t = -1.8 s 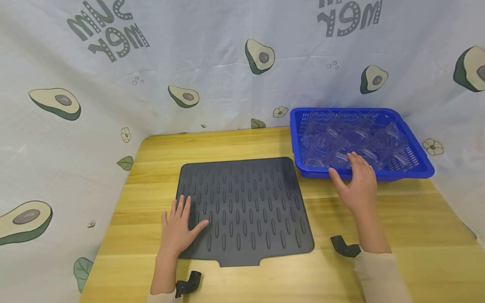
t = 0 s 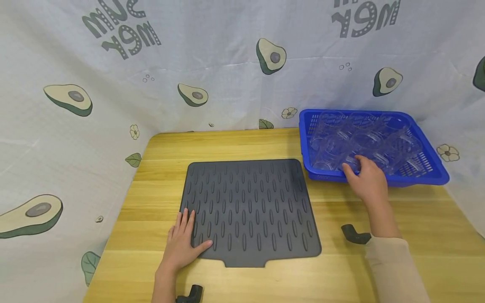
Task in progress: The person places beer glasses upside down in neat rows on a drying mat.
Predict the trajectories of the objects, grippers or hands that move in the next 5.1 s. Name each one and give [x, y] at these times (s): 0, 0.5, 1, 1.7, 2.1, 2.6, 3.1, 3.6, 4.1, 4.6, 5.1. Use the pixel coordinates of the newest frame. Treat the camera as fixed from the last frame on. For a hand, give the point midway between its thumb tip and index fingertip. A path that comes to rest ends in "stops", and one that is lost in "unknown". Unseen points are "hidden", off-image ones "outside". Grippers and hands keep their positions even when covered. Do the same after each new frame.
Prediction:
clear beer glass with handle: [328, 155] [328, 155] [327, 154] [325, 154] [324, 153] [325, 151] [328, 148] [332, 144] [332, 143] [325, 146] [314, 151]
right hand: [362, 161] [358, 162] [357, 162] [352, 159] [348, 156] [351, 155] [358, 150] [363, 147] [365, 148] [359, 151] [349, 156]

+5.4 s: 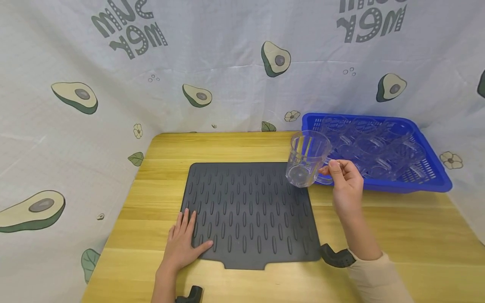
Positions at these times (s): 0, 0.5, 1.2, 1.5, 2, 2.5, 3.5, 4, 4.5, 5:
clear beer glass with handle: [307, 159] [293, 164] [278, 174] [271, 180] [264, 183] [261, 186] [262, 186] [262, 187] [256, 192] [251, 203]
right hand: [342, 165] [327, 169] [312, 176] [305, 181] [298, 185] [295, 186] [295, 188] [295, 189] [290, 197] [286, 209]

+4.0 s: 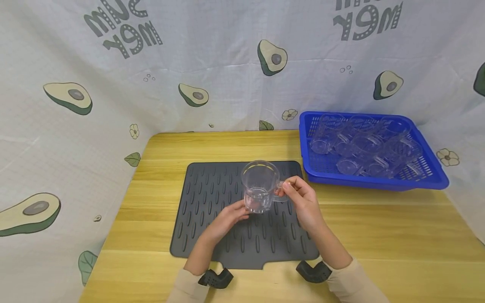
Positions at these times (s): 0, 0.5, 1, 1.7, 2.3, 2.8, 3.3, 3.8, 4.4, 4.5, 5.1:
clear beer glass with handle: [259, 187] [254, 192] [249, 203] [243, 211] [245, 218] [245, 220] [245, 220] [248, 219] [250, 226] stops
left hand: [258, 205] [252, 201] [246, 196] [245, 191] [251, 196] [253, 202] [252, 202] [250, 197] [254, 203] [254, 203] [253, 207]
right hand: [293, 188] [287, 196] [284, 208] [277, 224] [278, 231] [278, 235] [274, 229] [279, 215] [282, 208] [282, 207] [284, 199]

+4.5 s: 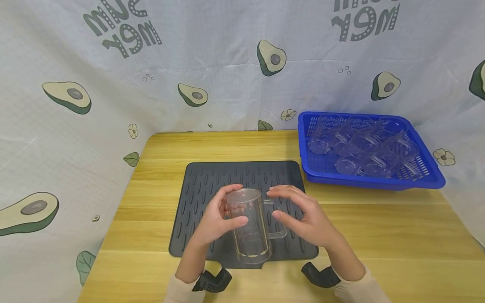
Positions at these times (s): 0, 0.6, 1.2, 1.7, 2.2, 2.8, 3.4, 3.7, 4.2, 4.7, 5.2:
clear beer glass with handle: [249, 225] [250, 222] [250, 219] [248, 217] [243, 207] [234, 194] [217, 180] [211, 172] [205, 164] [202, 160] [202, 161]
left hand: [253, 202] [253, 206] [254, 208] [253, 206] [248, 198] [240, 186] [222, 172] [214, 165] [209, 157] [206, 153] [203, 153]
right hand: [281, 206] [283, 198] [282, 208] [281, 211] [275, 204] [260, 193] [241, 179] [233, 170] [226, 162] [223, 158] [222, 159]

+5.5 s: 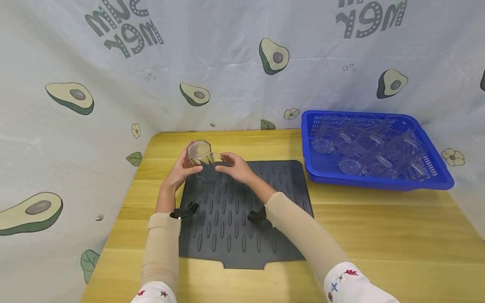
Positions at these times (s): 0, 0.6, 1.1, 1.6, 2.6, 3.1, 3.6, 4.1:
left hand: [204, 154] [188, 165] [191, 186] [205, 209] [213, 231] unknown
right hand: [226, 160] [246, 166] [260, 174] [274, 179] [345, 177] [391, 164] [405, 158] [403, 157]

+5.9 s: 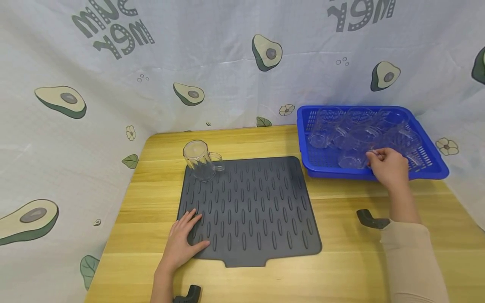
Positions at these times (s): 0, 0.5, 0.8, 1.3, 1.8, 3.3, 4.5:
clear beer glass with handle: [358, 146] [360, 147] [361, 146] [360, 144] [358, 143] [344, 146] [317, 161]
right hand: [383, 153] [389, 147] [391, 145] [391, 142] [389, 142] [379, 149] [352, 165]

